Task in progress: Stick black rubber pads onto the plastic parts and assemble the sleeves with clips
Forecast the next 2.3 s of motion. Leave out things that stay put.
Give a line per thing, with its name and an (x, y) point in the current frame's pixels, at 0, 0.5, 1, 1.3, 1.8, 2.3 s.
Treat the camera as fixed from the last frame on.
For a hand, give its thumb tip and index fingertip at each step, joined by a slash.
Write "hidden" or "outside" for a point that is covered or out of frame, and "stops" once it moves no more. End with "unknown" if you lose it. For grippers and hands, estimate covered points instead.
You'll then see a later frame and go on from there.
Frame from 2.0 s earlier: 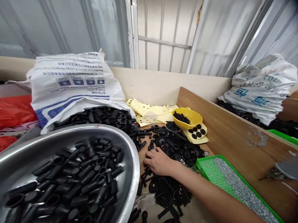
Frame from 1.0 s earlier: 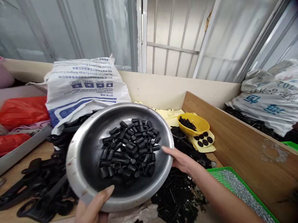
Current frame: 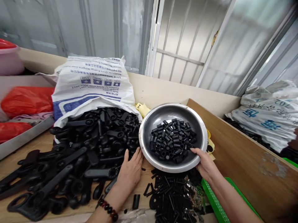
stainless steel bowl: (173, 138) (172, 139) (173, 139) (175, 136) (169, 134) (166, 130)
batch of black plastic sleeves: (172, 141) (171, 146) (166, 151) (165, 150) (157, 152) (154, 158)
left hand: (138, 164)/(145, 153) (145, 157)/(144, 147) (150, 155)/(145, 145) (150, 156)/(145, 146) (151, 158)/(146, 146) (154, 159)/(148, 146)
right hand: (191, 149)/(192, 147) (191, 152)/(191, 148) (190, 152)/(192, 145) (190, 151)/(192, 143) (184, 152)/(195, 136) (184, 152)/(196, 134)

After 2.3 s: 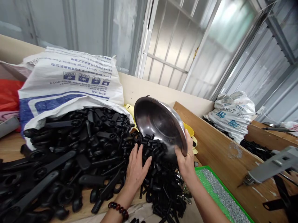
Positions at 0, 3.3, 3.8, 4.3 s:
stainless steel bowl: (160, 128) (153, 118) stops
small clear plastic cup: hidden (140, 122) (166, 109) (183, 129)
right hand: (177, 145)/(186, 130) (141, 121)/(145, 119) (167, 109)/(172, 105) (189, 127)/(189, 121)

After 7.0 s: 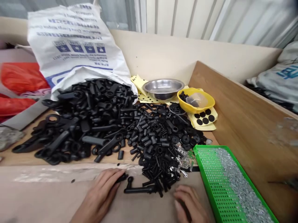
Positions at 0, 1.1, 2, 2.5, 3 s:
black plastic handle part: (139, 189) hidden (137, 182) (136, 193) (134, 207)
left hand: (116, 185)/(124, 172) (145, 194)/(154, 185) (139, 184)/(146, 174) unknown
right hand: (179, 203)/(175, 198) (174, 173)/(170, 167) (169, 161)/(166, 157) (168, 162)/(166, 153) (162, 189)/(157, 185)

